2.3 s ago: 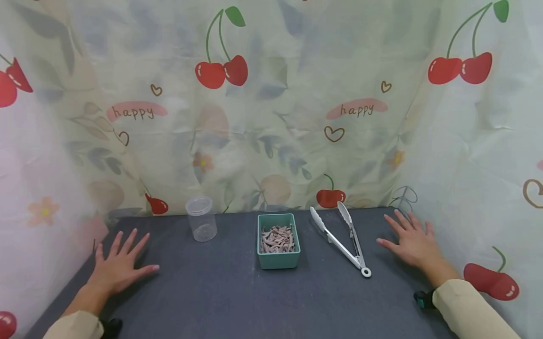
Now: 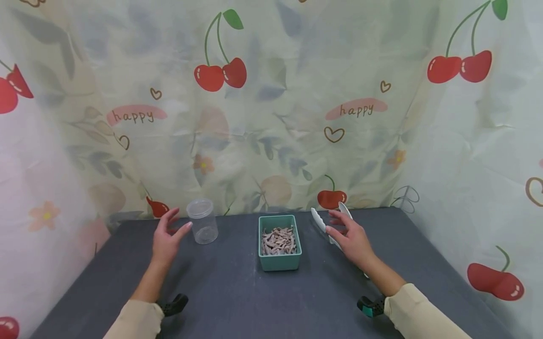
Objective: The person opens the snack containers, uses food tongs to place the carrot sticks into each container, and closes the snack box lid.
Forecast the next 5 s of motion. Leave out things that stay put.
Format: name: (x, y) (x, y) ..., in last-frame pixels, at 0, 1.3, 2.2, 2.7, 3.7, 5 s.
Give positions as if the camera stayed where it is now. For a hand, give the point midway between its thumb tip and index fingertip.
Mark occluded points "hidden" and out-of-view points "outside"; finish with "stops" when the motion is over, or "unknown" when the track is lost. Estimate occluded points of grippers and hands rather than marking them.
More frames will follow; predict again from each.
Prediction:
clear plastic jar: (203, 225) (203, 224) (203, 225) (206, 223) (226, 228) (240, 236)
round clear plastic lid: (200, 208) (199, 208) (199, 208) (201, 205) (221, 211) (238, 218)
left hand: (187, 213) (200, 209) (203, 210) (205, 208) (225, 215) (239, 222)
right hand: (325, 218) (297, 233) stops

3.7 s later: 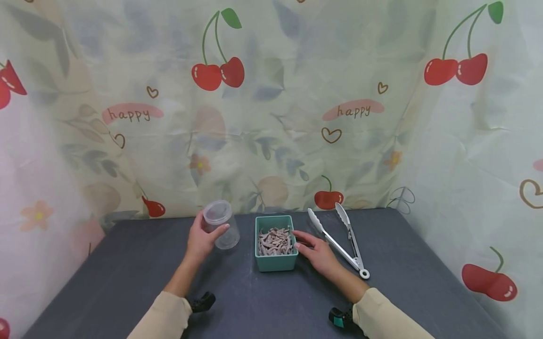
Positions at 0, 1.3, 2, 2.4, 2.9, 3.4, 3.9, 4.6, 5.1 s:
clear plastic jar: (222, 228) (237, 236) stops
round clear plastic lid: (217, 211) (235, 218) stops
left hand: (222, 215) (236, 222) stops
right hand: (293, 235) (293, 236) (294, 236) (293, 235) (293, 226) (279, 208) (258, 201) (238, 218) (236, 221)

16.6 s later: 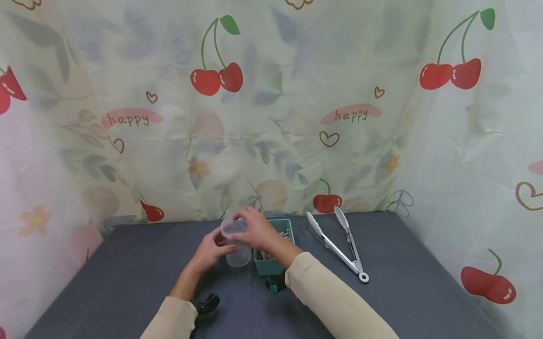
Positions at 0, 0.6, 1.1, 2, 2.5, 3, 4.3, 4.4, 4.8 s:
round clear plastic lid: (235, 226) (235, 227) (235, 226) (236, 222) (247, 218) (264, 223) (280, 264) (282, 269) (281, 283)
right hand: (233, 226) (234, 227) (234, 229) (238, 222) (248, 219) (264, 224) (282, 264) (283, 268) (284, 281)

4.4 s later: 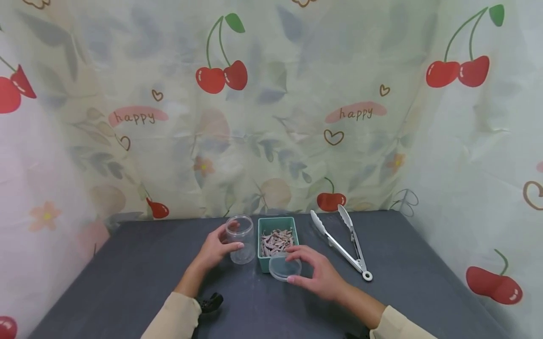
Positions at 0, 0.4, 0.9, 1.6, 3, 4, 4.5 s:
round clear plastic lid: (285, 266) (285, 280) (285, 289) (286, 294) stops
right hand: (286, 266) (287, 279) (286, 286) (286, 295) (325, 241) (339, 239) (345, 243)

